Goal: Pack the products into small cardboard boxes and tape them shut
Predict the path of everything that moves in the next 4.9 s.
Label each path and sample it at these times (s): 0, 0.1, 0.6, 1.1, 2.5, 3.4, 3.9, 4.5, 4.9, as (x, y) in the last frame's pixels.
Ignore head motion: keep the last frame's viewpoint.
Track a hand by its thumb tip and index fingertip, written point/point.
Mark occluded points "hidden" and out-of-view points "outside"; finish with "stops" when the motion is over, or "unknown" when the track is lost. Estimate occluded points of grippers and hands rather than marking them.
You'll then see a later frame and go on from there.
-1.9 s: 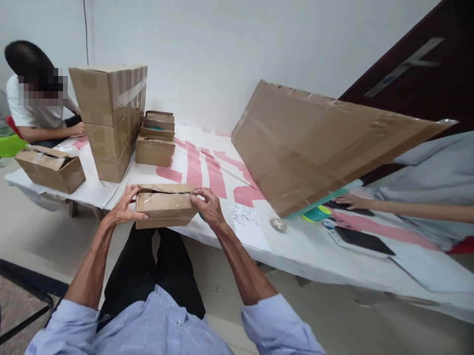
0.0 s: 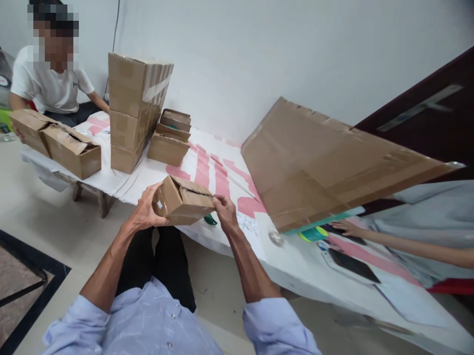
small taped cardboard box: (183, 200) (182, 198) (185, 191) (186, 191) (196, 193) (202, 194) (203, 194) (203, 195) (207, 196)
left hand: (170, 222)/(165, 182) (171, 221)/(164, 182) (184, 218)/(177, 185) (185, 219)/(178, 186) (192, 219)/(187, 187) (197, 220)/(194, 190) stops
right hand: (215, 196)/(214, 196) (220, 192)/(219, 192) (176, 199)/(173, 204) (178, 201)/(174, 202) (185, 201)/(183, 202) (190, 202)/(187, 203) (191, 203)/(189, 209) (188, 205)/(188, 208) (193, 204)/(191, 208)

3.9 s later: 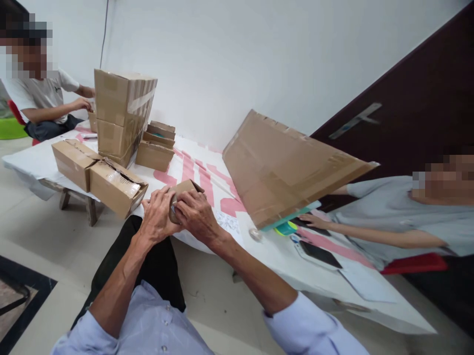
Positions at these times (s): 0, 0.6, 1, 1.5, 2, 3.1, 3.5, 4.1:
small taped cardboard box: (185, 196) (186, 197) (189, 198) (192, 199) (191, 200) (190, 203) (190, 207) (191, 200)
left hand: (181, 222)/(178, 194) (179, 224)/(177, 194) (181, 222)/(180, 194) (181, 221)/(181, 194) (182, 222)/(181, 194) (188, 234)/(180, 199) (185, 238)/(181, 200) (179, 224)/(179, 193)

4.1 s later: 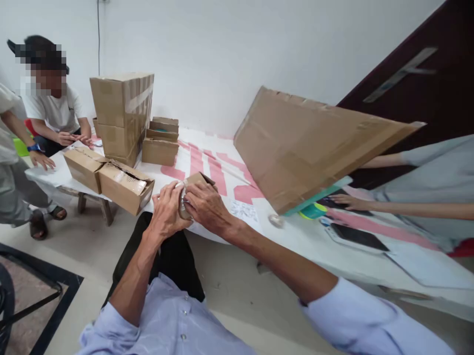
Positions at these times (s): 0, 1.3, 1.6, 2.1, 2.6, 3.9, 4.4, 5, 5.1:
small taped cardboard box: (196, 190) (202, 188) (205, 188) (209, 187) (214, 188) (211, 190) (210, 190) (207, 190) (206, 190)
left hand: (187, 216)/(183, 185) (191, 217)/(192, 183) (193, 216)/(196, 182) (196, 215)/(200, 182) (203, 216)/(205, 184) (197, 217)/(203, 185) (196, 217)/(200, 186) (194, 216)/(196, 185) (194, 217)/(195, 185)
right hand: (183, 199)/(182, 202) (191, 197)/(188, 200) (197, 195)/(195, 199) (198, 193)/(194, 192) (203, 196)/(194, 191) (202, 197)/(197, 196) (201, 197)/(197, 197) (202, 199)/(201, 206) (203, 197)/(204, 204)

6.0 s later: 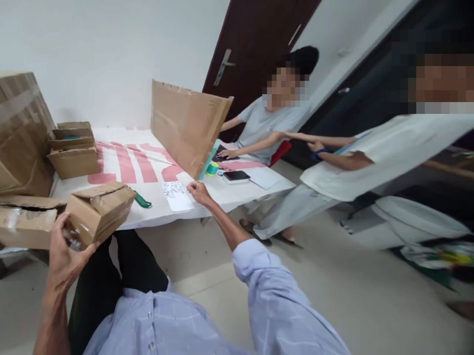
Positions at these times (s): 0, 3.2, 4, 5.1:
small taped cardboard box: (100, 213) (106, 209) (111, 217) (99, 211)
green utility knife: (141, 200) (141, 200) (141, 200) (138, 189)
right hand: (187, 187)/(189, 191) (128, 194)/(132, 191) (134, 214)/(138, 202) (138, 198)/(139, 195)

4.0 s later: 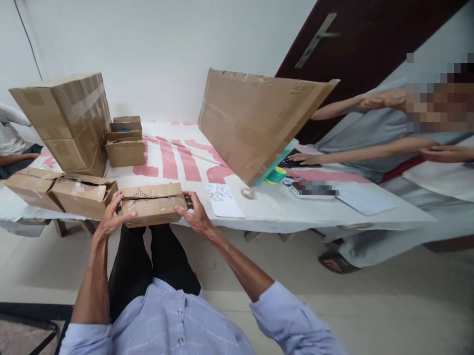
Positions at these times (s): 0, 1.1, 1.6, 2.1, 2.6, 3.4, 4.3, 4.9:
small taped cardboard box: (153, 204) (142, 197) (142, 198) (141, 200) (150, 208) (151, 207) (150, 201) (149, 203)
green utility knife: (189, 202) (181, 182) (186, 163) (164, 182) (162, 188) (168, 185) hidden hidden
left hand: (136, 212)/(132, 194) (129, 197)/(121, 195) (132, 200)/(123, 193) (133, 202)/(124, 193) (138, 216)/(130, 196) (138, 214)/(130, 198) (140, 215)/(124, 186) (140, 219)/(124, 188)
right hand: (175, 206)/(180, 195) (178, 191)/(180, 188) (180, 167)/(181, 172) (165, 181)/(167, 184) (172, 187)/(173, 190) (173, 185)/(175, 184) (174, 187)/(168, 188) (161, 194)/(159, 198)

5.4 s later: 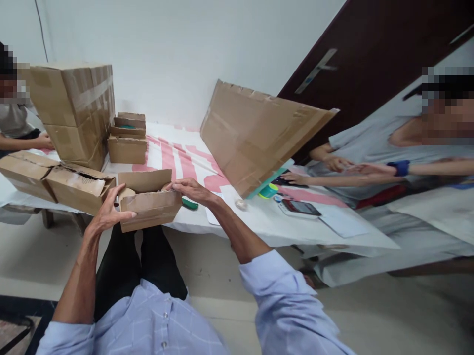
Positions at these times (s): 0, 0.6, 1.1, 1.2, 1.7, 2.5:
left hand: (135, 212)/(127, 185) (134, 207)/(127, 185) (133, 202)/(127, 186) (133, 201)/(127, 186) stops
right hand: (170, 188)/(166, 194) (173, 185)/(169, 188) (174, 188)/(172, 188) (173, 187)/(172, 189) (169, 182)/(168, 187) (174, 201)/(167, 202)

